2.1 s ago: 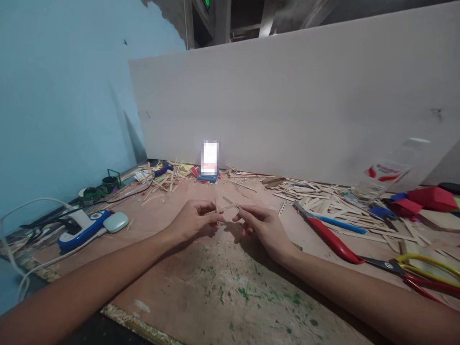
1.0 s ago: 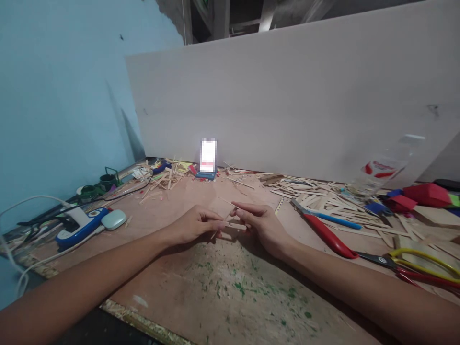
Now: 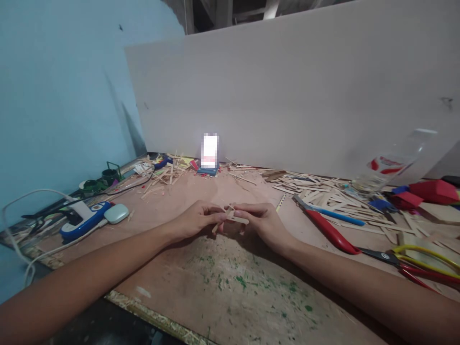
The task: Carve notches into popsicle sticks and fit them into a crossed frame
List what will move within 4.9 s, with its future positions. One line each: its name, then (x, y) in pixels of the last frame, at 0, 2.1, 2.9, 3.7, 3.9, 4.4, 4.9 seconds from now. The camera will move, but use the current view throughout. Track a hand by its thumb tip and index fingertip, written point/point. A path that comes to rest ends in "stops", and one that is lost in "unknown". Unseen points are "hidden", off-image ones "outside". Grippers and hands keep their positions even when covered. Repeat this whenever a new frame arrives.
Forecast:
notched wooden popsicle stick: (224, 217) (228, 208) (229, 215) (231, 221) (228, 213) (230, 206) (228, 210)
notched wooden popsicle stick: (239, 219) hidden hidden hidden hidden hidden (228, 198)
left hand: (228, 217)/(229, 220) (226, 211)/(226, 219) (229, 216)/(228, 226) (230, 217)/(231, 226) (230, 218)/(230, 226) (230, 216)/(230, 229) (231, 219)/(229, 233)
right hand: (232, 211)/(228, 209) (230, 215)/(230, 214) (229, 215)/(230, 217) (229, 220)/(231, 219) (229, 218)/(232, 219) (229, 213)/(232, 212) (228, 216)/(231, 216)

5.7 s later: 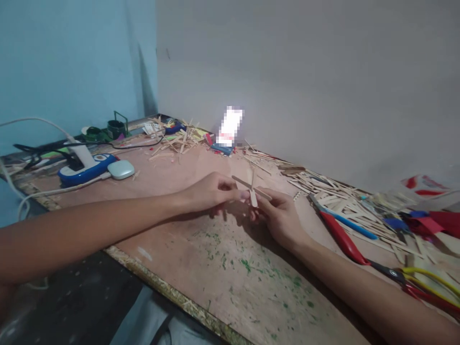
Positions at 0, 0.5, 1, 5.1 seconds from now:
notched wooden popsicle stick: (252, 178) (243, 196) (243, 197) (242, 200)
notched wooden popsicle stick: (253, 197) (251, 200) (236, 182) hidden

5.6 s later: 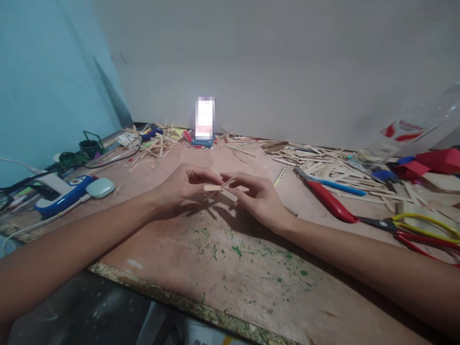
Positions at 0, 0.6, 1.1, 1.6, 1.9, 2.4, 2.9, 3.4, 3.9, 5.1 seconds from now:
notched wooden popsicle stick: (227, 182) (218, 186) (211, 189) (222, 182) (229, 177) (232, 177) hidden hidden hidden hidden
notched wooden popsicle stick: (229, 195) (225, 177) (220, 182) (222, 182) (222, 178) (227, 176) (225, 181) (224, 183) (220, 173) hidden
notched wooden popsicle stick: (213, 188) (216, 172) (211, 174) (215, 175) (216, 170) (220, 167) (219, 173) (221, 172) (214, 169) hidden
left hand: (219, 188)/(221, 186) (216, 175)/(210, 176) (218, 195)/(210, 190) (221, 201)/(216, 195) (225, 200)/(221, 195) (225, 197)/(220, 193) (224, 199)/(219, 193) (227, 197)/(222, 192) (218, 176)/(218, 182) (221, 179)/(221, 183)
right hand: (227, 184)/(225, 179) (229, 180)/(227, 181) (222, 184)/(221, 187) (218, 189)/(219, 195) (219, 185)/(217, 195) (223, 181)/(221, 191) (216, 189)/(220, 195) (216, 188)/(220, 198) (225, 183)/(225, 186) unknown

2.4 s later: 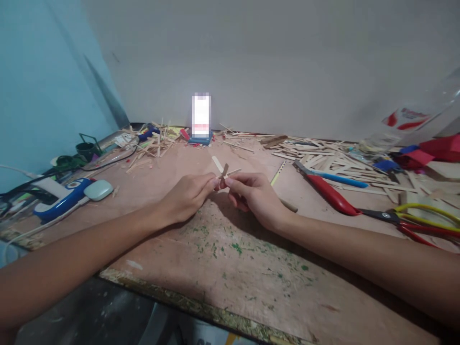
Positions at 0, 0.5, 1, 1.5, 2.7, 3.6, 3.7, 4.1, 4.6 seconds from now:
notched wooden popsicle stick: (230, 173) hidden hidden hidden hidden (207, 170) (207, 170) (209, 167) (204, 164)
notched wooden popsicle stick: (224, 172) (223, 179) (223, 180) (215, 170) hidden (221, 168) (220, 167) (221, 166) (222, 178)
notched wooden popsicle stick: (217, 164) (217, 170) (218, 169) (212, 167) hidden (239, 170) (236, 174) (237, 171) (216, 189)
left hand: (223, 194)/(219, 190) (223, 196)/(218, 191) (225, 194)/(220, 190) (215, 173)/(216, 180) (219, 176)/(219, 181) (221, 176)/(221, 178) (221, 176)/(220, 178) (220, 178)/(219, 178) (213, 169)/(213, 170)
right hand: (221, 178)/(220, 188) (214, 186)/(219, 192) (214, 186)/(218, 196) (222, 180)/(223, 184) unknown

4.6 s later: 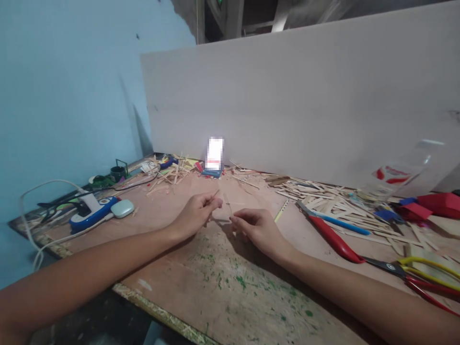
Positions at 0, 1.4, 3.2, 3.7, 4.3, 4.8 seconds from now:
notched wooden popsicle stick: (214, 196) (222, 193) hidden (222, 201) (221, 197) (223, 196)
notched wooden popsicle stick: (230, 210) (225, 224) (225, 224) (225, 224) (226, 224) (237, 200)
left hand: (222, 201)/(221, 202) (226, 205)/(229, 207) (227, 210)/(231, 213) (222, 199)/(227, 202) (221, 197)/(226, 201) (224, 200)/(227, 201)

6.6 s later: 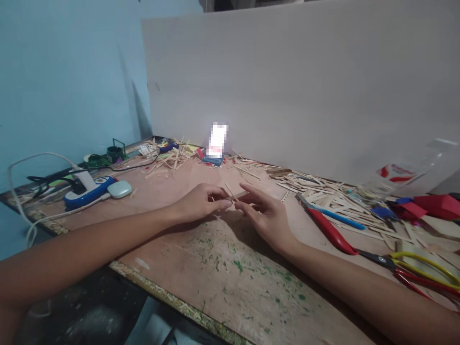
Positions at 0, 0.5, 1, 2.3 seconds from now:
left hand: (234, 204)/(232, 203) (232, 205)/(230, 205) (234, 205)/(234, 201) (227, 193)/(228, 192)

